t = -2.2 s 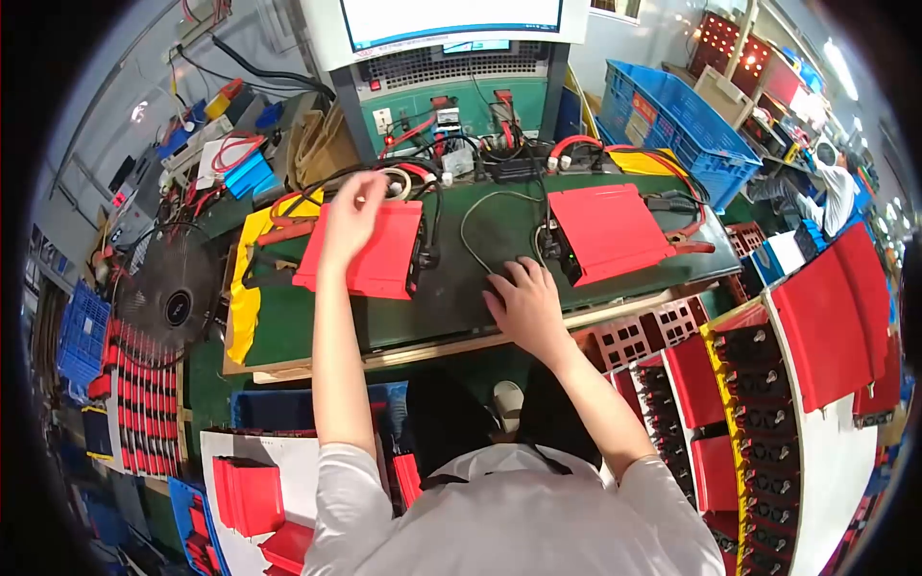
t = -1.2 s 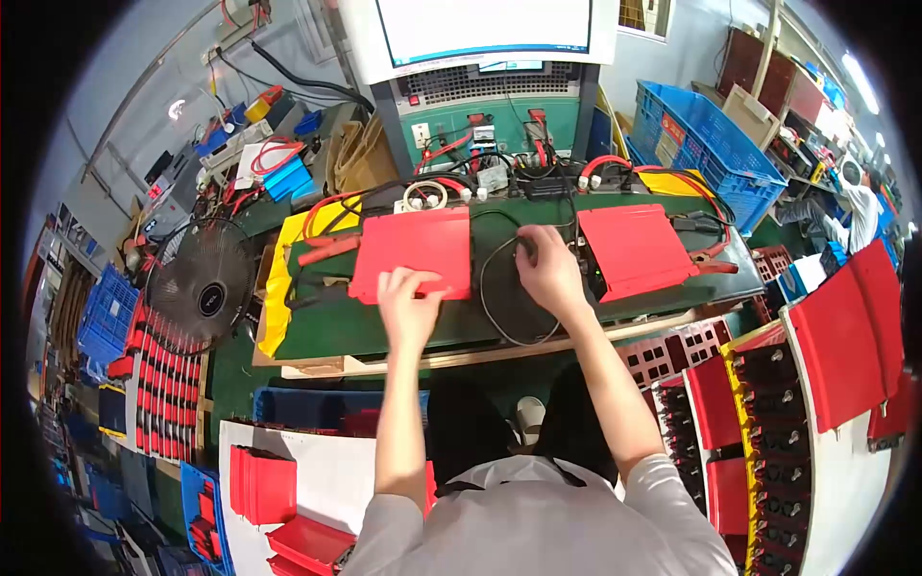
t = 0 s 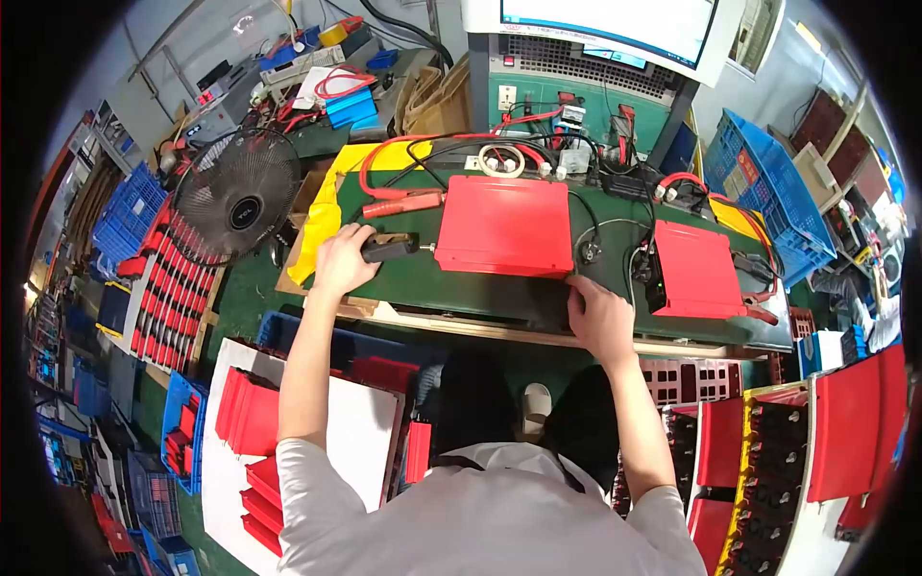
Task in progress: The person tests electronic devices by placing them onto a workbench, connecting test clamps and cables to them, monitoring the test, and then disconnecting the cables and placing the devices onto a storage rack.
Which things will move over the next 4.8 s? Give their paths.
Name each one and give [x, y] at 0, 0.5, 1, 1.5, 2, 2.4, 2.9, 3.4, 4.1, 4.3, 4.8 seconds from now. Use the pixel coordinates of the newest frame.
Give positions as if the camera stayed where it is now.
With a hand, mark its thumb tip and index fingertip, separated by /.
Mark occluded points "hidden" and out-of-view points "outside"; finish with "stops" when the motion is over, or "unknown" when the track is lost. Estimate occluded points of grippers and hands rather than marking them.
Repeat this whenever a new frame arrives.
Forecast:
red power inverter: [506, 226] [506, 226] [508, 228] [510, 268] [529, 322] [770, 428] hidden hidden hidden hidden hidden
red power inverter: [267, 480] [267, 480] [267, 480] [267, 480] [267, 480] [267, 480] [267, 480] [267, 480] [267, 480] [267, 480] [285, 482]
left hand: [380, 256]/[370, 233] [409, 215]/[399, 187] [398, 206]/[386, 196] [473, 229]/[466, 216] [442, 265]/[439, 296] [497, 233]/[492, 263] [499, 239]/[495, 271] [500, 239]/[496, 270] [493, 312]/[489, 326] [382, 351]/[386, 357] [277, 485]/[269, 489]
right hand: [576, 294]/[572, 283] [524, 277]/[520, 255] [482, 286]/[485, 256] [507, 351]/[508, 342] [556, 360]/[547, 347] [764, 520]/[783, 468] unknown

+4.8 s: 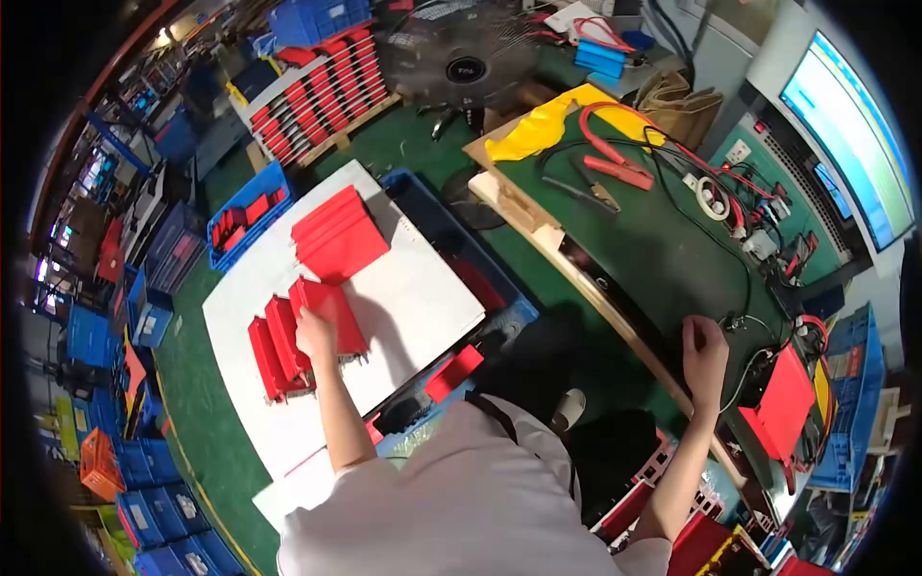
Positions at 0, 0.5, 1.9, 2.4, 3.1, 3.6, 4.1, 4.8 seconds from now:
red power inverter: [330, 318] [407, 296] [711, 266] [707, 266] [704, 266] [701, 267] [700, 267] [692, 242]
red test clamp: [619, 170] [619, 170] [641, 176] [631, 170] [640, 188] [639, 135] stops
black test clamp: [588, 193] [588, 193] [588, 193] [588, 193] [588, 193] [588, 207] [614, 217] [599, 179]
black power plug with cord: [732, 323] [732, 323] [732, 323] [732, 323] [732, 323] [732, 323] [750, 335] [764, 331]
left hand: [318, 315]/[306, 314] [375, 293]/[367, 285] [665, 192]/[660, 166] [612, 168]/[623, 146] [625, 194]/[630, 166] [583, 223]/[598, 176] [606, 230]/[605, 189] [596, 192]/[602, 155]
right hand: [691, 322]/[691, 320] [717, 332]/[723, 320] [721, 331]/[723, 332] [725, 329]/[726, 328] [722, 335]/[724, 331] [725, 338]/[721, 333] [744, 341]/[764, 335] [765, 328]/[765, 327]

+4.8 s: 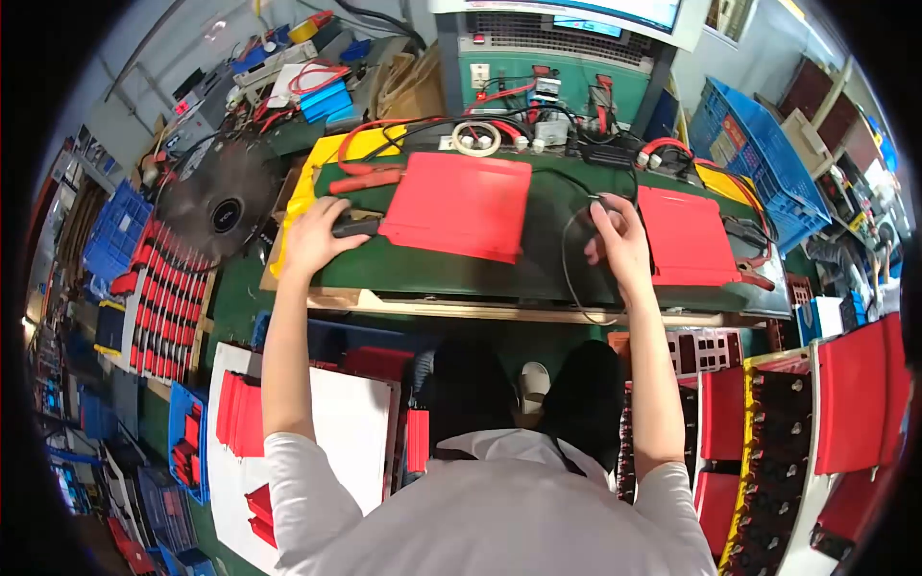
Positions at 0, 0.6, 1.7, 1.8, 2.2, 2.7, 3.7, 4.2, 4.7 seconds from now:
red power inverter: [460, 206] [450, 197] [450, 197] [450, 197] [450, 197] [450, 197] [432, 199] [448, 193] [443, 190]
black test clamp: [359, 225] [348, 219] [326, 199] stops
black power plug with cord: [601, 206] [526, 222] [492, 228] stops
gray data cable: [586, 315] [586, 315] [586, 315] [586, 315] [604, 321] [600, 314] [580, 280] [588, 279] [569, 283]
left hand: [363, 238]/[345, 204] [355, 231]/[334, 196] [611, 225]/[608, 221] [624, 218]/[619, 214] [632, 215]/[627, 224] [592, 228]/[594, 229] [360, 197]/[368, 193] [357, 196]/[365, 197] [339, 202]/[348, 201]
right hand: [593, 208]/[598, 202] [520, 234]/[542, 204] [669, 253]/[667, 241] [669, 253]/[666, 241] [674, 254]/[670, 243] [604, 256]/[613, 231] [482, 250]/[491, 251] [478, 250]/[487, 253] [693, 149]/[693, 167]

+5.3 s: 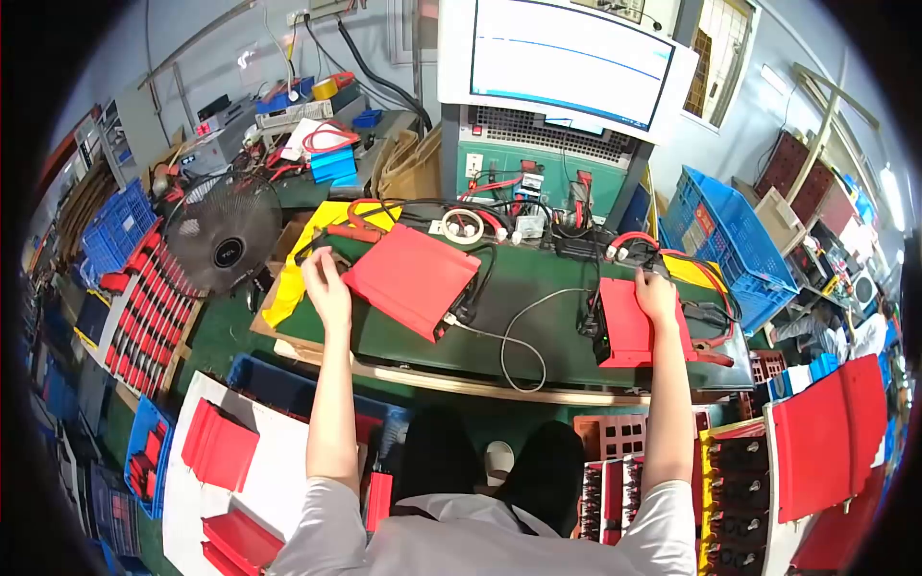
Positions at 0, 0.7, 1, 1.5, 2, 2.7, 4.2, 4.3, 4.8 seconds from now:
left hand: [324, 255]/[327, 250] [327, 6]/[491, 21] outside/[499, 5] outside/[520, 7] [452, 37]/[551, 36] [497, 30]/[568, 24] [286, 251]/[286, 264] [285, 249]/[284, 264] [289, 250]/[291, 266]

